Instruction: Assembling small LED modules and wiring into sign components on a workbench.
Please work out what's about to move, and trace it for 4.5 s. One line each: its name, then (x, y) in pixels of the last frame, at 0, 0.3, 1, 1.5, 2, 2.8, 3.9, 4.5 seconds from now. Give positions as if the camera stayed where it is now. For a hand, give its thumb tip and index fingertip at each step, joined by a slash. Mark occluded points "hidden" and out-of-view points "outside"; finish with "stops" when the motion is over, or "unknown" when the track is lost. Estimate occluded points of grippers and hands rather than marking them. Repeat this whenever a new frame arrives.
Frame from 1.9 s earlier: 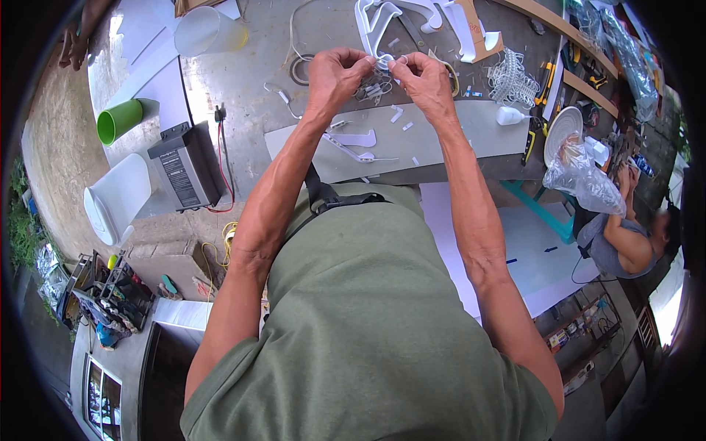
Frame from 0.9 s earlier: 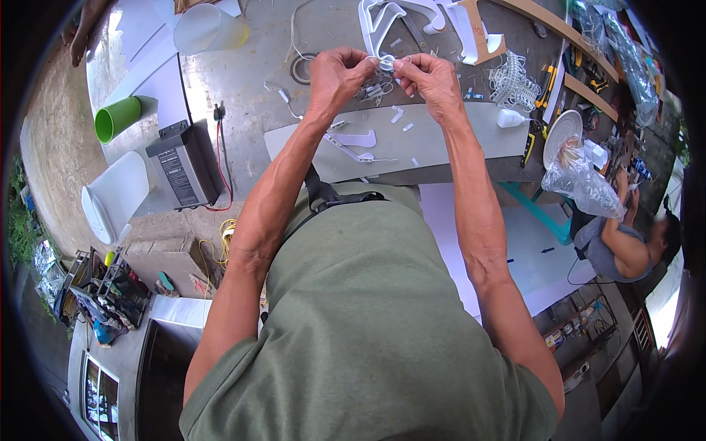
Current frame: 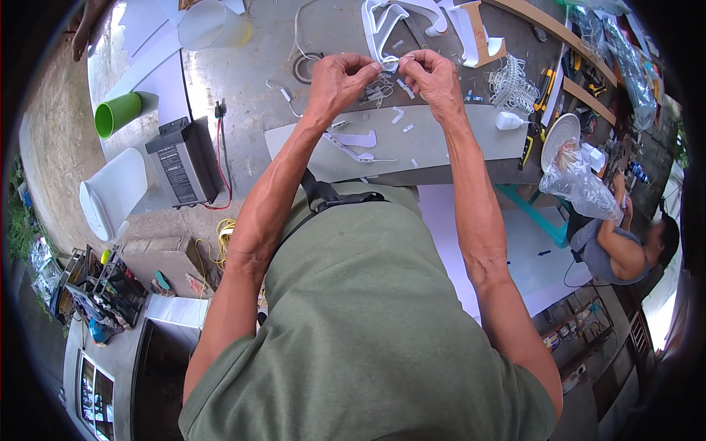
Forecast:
left hand: (378, 67)/(373, 66) (382, 75)/(375, 72) (383, 75)/(375, 73) (375, 69)/(368, 66) (374, 60)/(367, 56) (380, 64)/(365, 60) (340, 60)/(342, 56) (282, 119)/(283, 112)
right hand: (401, 60)/(401, 63) (398, 56)/(399, 57) (391, 56)/(390, 54) (397, 62)/(397, 65) (394, 65)/(396, 71) (398, 64)/(397, 68) (390, 64)/(394, 66) (406, 83)/(409, 81)

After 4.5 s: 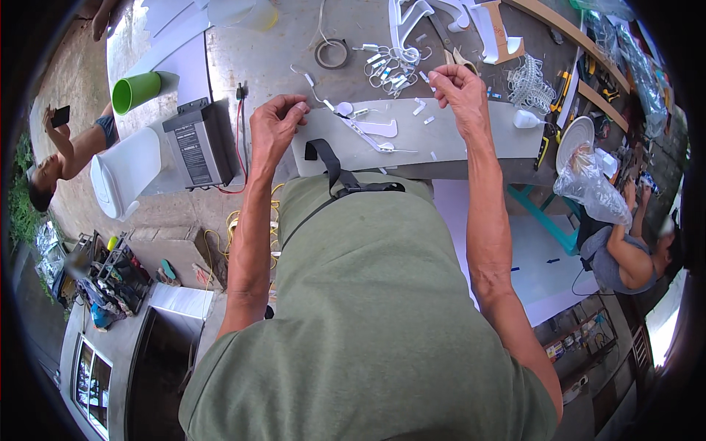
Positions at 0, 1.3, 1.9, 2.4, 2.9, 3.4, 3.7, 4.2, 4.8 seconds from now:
small LED module with curved white wire: (309, 79) (309, 77) (320, 73) (315, 76) (310, 77) (308, 89) (311, 90) (302, 96) (297, 96)
short white wire with connector: (361, 111) (361, 111) (358, 110) (356, 109) (357, 105) (349, 102) (351, 105) (366, 101) (366, 99)
left hand: (303, 104)/(305, 98) (330, 99)/(326, 102) (328, 106)/(325, 108) (328, 110)/(324, 112) (327, 111)/(319, 101) (335, 120)/(333, 111) (337, 117)/(331, 110) (350, 109)/(346, 102) (354, 107)/(353, 99)
right hand: (429, 76)/(431, 75) (394, 123)/(394, 114) (376, 126)/(373, 107) (360, 116)/(358, 103) (360, 111)/(356, 104) (353, 106)/(347, 99) (351, 107)/(346, 99) (368, 103)/(367, 95) (371, 102)/(369, 95)

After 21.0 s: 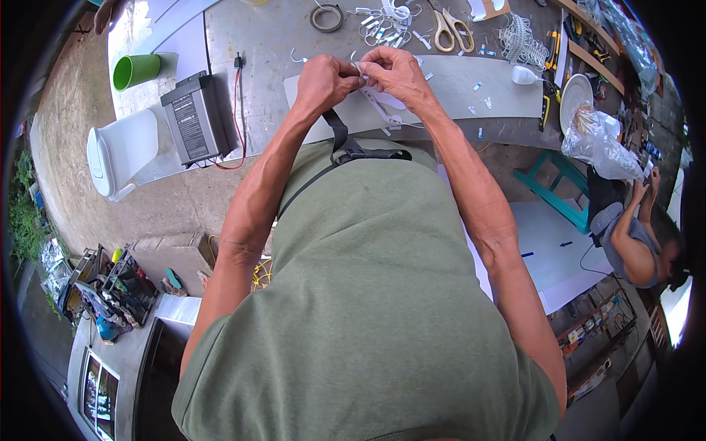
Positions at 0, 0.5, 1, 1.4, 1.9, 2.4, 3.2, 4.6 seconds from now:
flat white letter piece with LED strip: (381, 100) (379, 98) (378, 95) (361, 101) (364, 105) (364, 100) stops
small LED module with curved white wire: (301, 60) (301, 62) (300, 64) (295, 61) (297, 60) (287, 77) (294, 63) (293, 65)
short white wire with connector: (355, 63) (350, 64) (349, 62) (334, 62) (347, 66) (360, 70) stops
left hand: (362, 82)/(355, 76) (358, 83)/(354, 78) (357, 82)/(351, 77) (348, 76)/(339, 70) (352, 77)/(347, 73) (354, 92)/(343, 74) (356, 87)/(352, 71) (354, 87)/(350, 72)
right hand: (365, 66)/(362, 67) (357, 74)/(358, 72) (398, 59)/(393, 56) (369, 92)/(368, 83) (354, 70)/(356, 63) (364, 67)/(365, 66) (372, 69)/(374, 69) (370, 69)/(371, 69)

